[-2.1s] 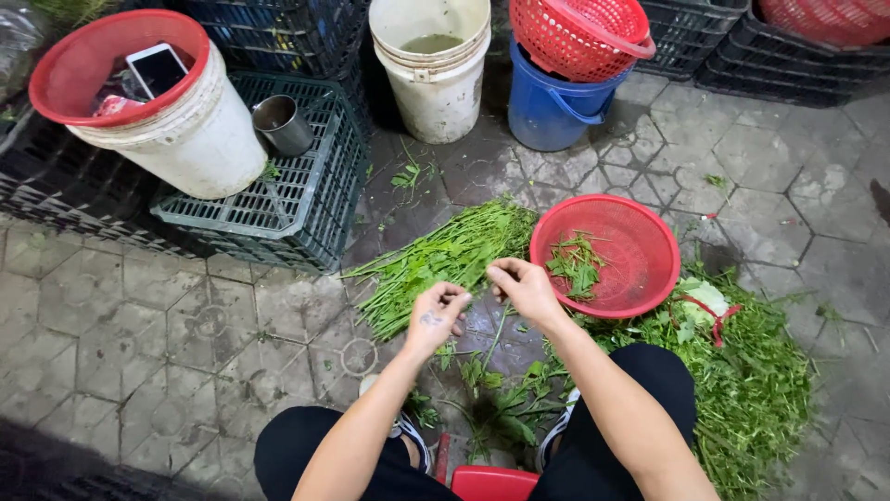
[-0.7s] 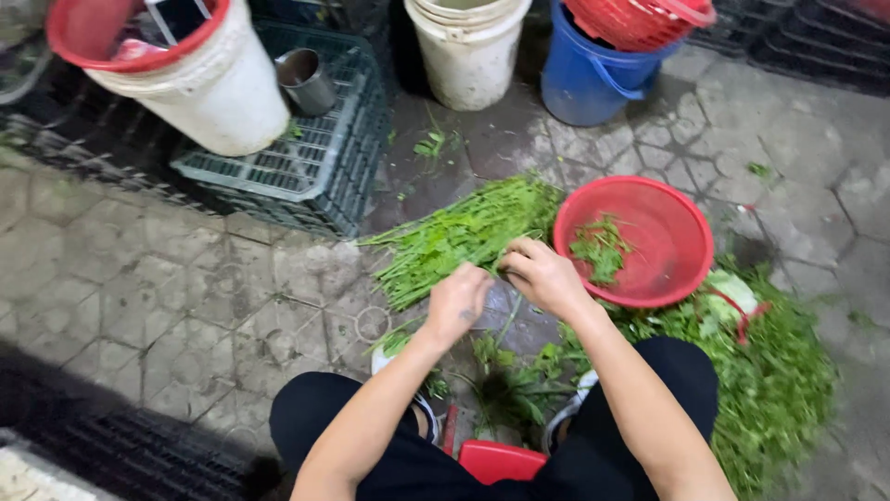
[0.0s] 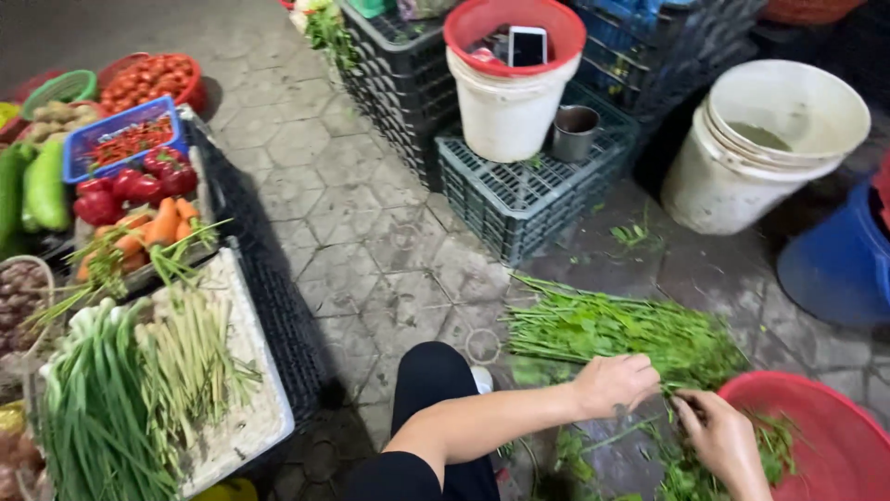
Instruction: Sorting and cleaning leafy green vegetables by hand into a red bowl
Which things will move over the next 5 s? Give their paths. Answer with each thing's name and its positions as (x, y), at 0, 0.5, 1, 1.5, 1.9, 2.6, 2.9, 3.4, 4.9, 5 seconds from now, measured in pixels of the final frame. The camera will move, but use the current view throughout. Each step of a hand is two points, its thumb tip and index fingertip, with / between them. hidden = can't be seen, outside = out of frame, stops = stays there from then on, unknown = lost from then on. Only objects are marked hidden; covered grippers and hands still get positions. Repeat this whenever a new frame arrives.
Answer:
leafy green stem: (667, 390) (662, 380) (681, 382) (853, 434) (671, 389) (657, 401) hidden hidden hidden hidden
leafy green shoot with tendril: hidden hidden hidden hidden hidden hidden hidden hidden (585, 333) (603, 303)
left hand: (644, 390)/(649, 385) (656, 383)/(652, 384) (665, 397)/(660, 400) (646, 407)/(650, 408) (645, 394)/(644, 388) (633, 412)/(629, 414) (575, 421)/(588, 401) (608, 344)/(612, 318) (603, 321)/(602, 319) (572, 296)/(574, 297)
right hand: (675, 406)/(674, 397) (671, 386)/(668, 380) (704, 383)/(699, 383) outside/(877, 428) (711, 410)/(714, 390) (685, 384)/(677, 376) (656, 492)/(664, 488) (600, 415)/(604, 406) (560, 347)/(573, 347) (572, 356)/(588, 353)

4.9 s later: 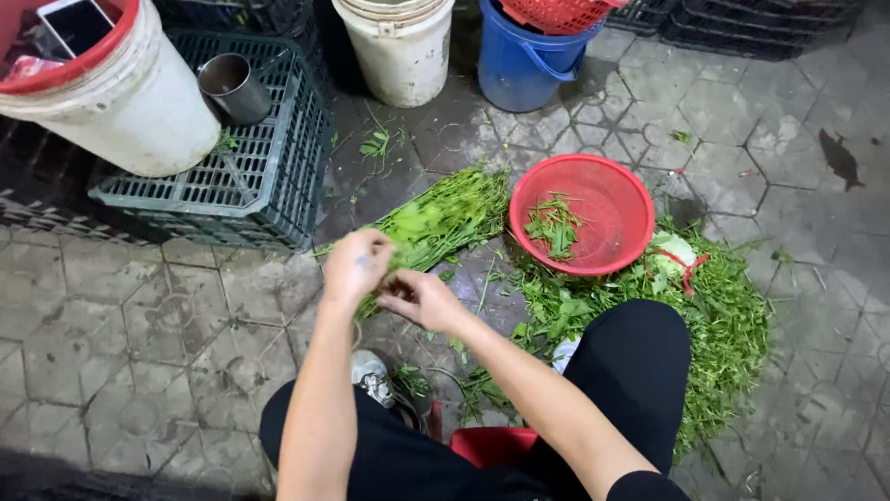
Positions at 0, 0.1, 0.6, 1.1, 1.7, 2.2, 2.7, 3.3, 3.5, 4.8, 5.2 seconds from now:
leafy green shoot with tendril: (389, 267) (381, 233) (267, 276) (300, 210) (506, 229) (525, 219) (529, 211) (555, 217) hidden hidden hidden
long leafy green stem: hidden hidden hidden hidden hidden hidden hidden (442, 249) (443, 249) (468, 259) (477, 254)
left hand: (393, 247)/(393, 244) (352, 250)/(356, 248) (217, 309)/(220, 304) (283, 266)/(296, 265) (485, 251)/(479, 251) (451, 270)/(440, 266) (449, 276)/(420, 219) (450, 252)/(448, 243) (445, 260)/(445, 253) (457, 269)/(459, 263) (454, 258)/(457, 255)
right hand: (381, 296)/(391, 287) (399, 291)/(408, 278) (437, 231)/(439, 231) (501, 268)/(502, 254) (508, 234)/(507, 230) (502, 241)/(496, 237) (490, 240)/(491, 228) (528, 222)/(529, 206) (506, 235)/(502, 229) (488, 257)/(490, 249) (498, 268)/(493, 263)

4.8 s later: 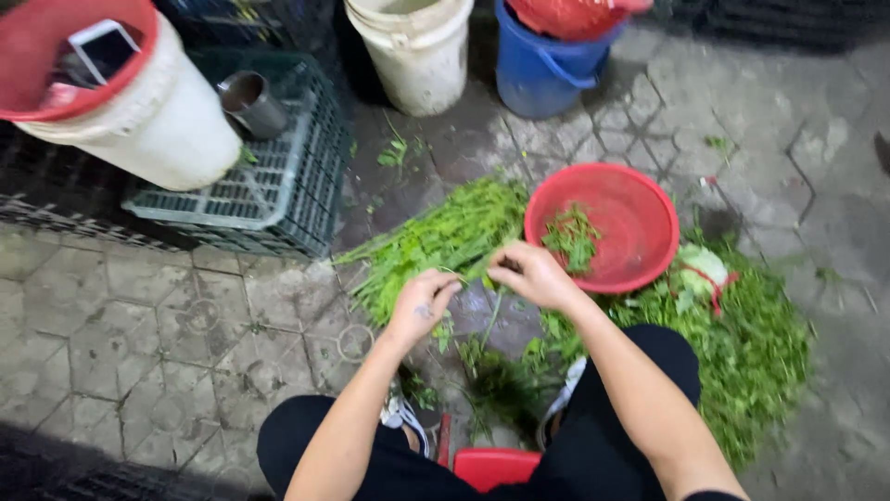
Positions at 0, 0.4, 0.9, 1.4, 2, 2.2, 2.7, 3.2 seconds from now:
long leafy green stem: (470, 276) (480, 270) (486, 247) (563, 220) hidden hidden hidden hidden
long leafy green stem: hidden hidden hidden hidden (482, 251) (475, 250) (483, 258) (479, 283)
left hand: (459, 284)/(463, 278) (457, 273)/(460, 270) (463, 272)/(464, 269) (465, 282)/(465, 274) (468, 282)/(467, 273) (465, 283)/(462, 271) (476, 287)/(475, 279) (483, 293)/(483, 293)
right hand: (489, 275)/(492, 267) (500, 286)/(496, 280) (499, 248)/(499, 243) (596, 190)/(593, 201) (505, 242)/(497, 230) (504, 246)/(496, 228) (500, 244)/(498, 242) (490, 260)/(496, 266)

